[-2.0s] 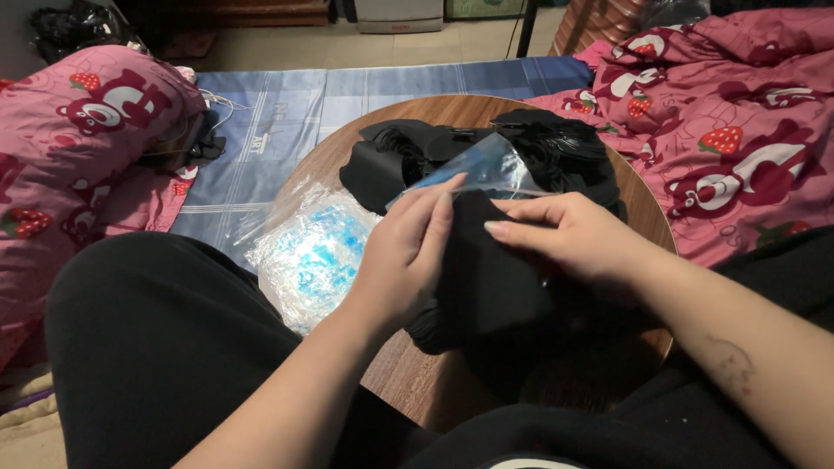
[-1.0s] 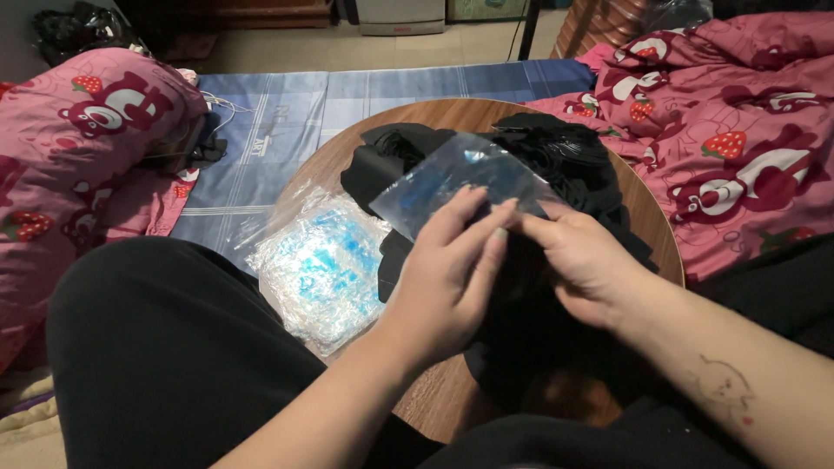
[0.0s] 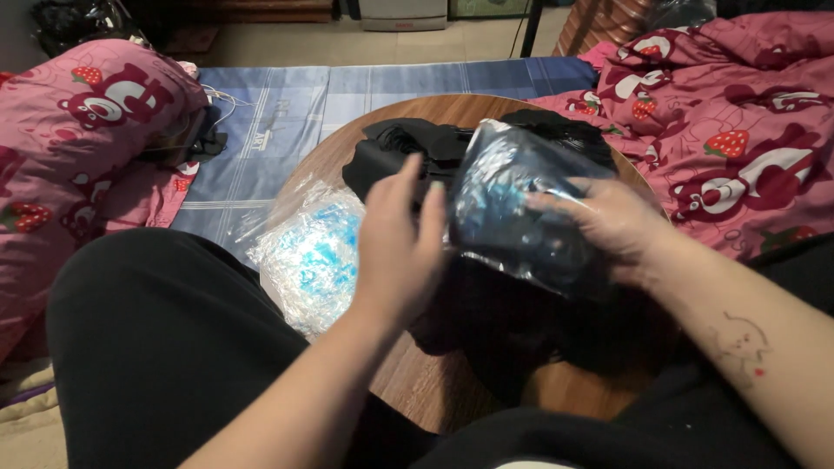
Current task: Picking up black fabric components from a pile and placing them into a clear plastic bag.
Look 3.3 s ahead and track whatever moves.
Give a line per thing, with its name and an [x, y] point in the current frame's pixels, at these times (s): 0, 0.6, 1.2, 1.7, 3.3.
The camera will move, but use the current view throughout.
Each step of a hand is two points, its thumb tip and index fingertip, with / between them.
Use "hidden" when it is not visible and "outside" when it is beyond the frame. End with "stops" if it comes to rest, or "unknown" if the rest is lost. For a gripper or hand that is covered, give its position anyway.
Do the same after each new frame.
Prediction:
clear plastic bag: [528, 208] [511, 237] [476, 190] [512, 199] [427, 201]
black fabric piece: [521, 215] [502, 239] [479, 194] [512, 206] [437, 207]
left hand: [441, 193]/[419, 158] [470, 215]/[468, 237] [421, 187]/[435, 196] [504, 232]/[495, 237] [405, 177]/[416, 194]
right hand: [515, 203]/[526, 200] [483, 246]/[496, 239] [566, 141]/[554, 184] [545, 160]/[534, 161] [493, 262]/[494, 293]

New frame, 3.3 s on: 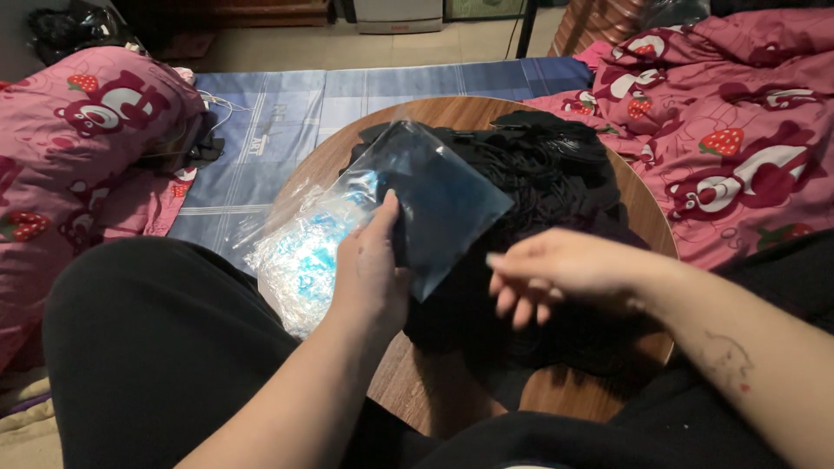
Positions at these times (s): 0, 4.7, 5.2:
clear plastic bag: [424, 206] [462, 191] [463, 201]
black fabric piece: [433, 212] [473, 198] [471, 206]
left hand: [401, 183]/[412, 199] [451, 189]/[470, 209] [455, 196]/[473, 216]

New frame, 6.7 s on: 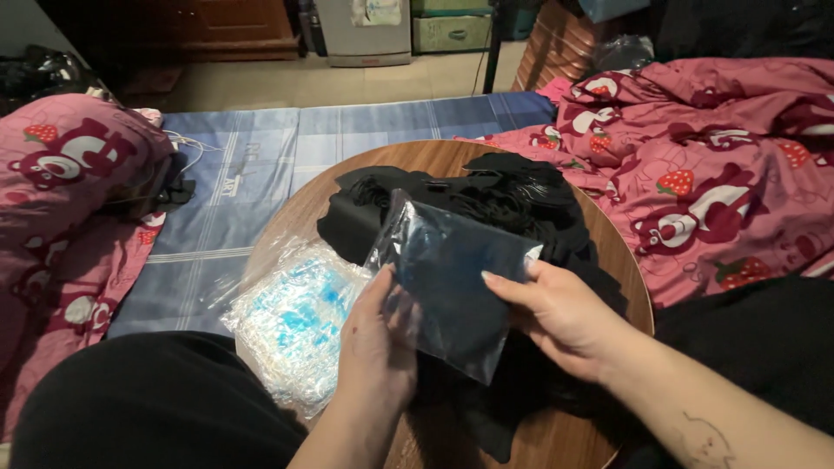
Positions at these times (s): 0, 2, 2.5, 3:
left hand: [387, 268]/[389, 270] [361, 298]/[381, 290] [363, 300]/[383, 290] [371, 307]/[392, 301]

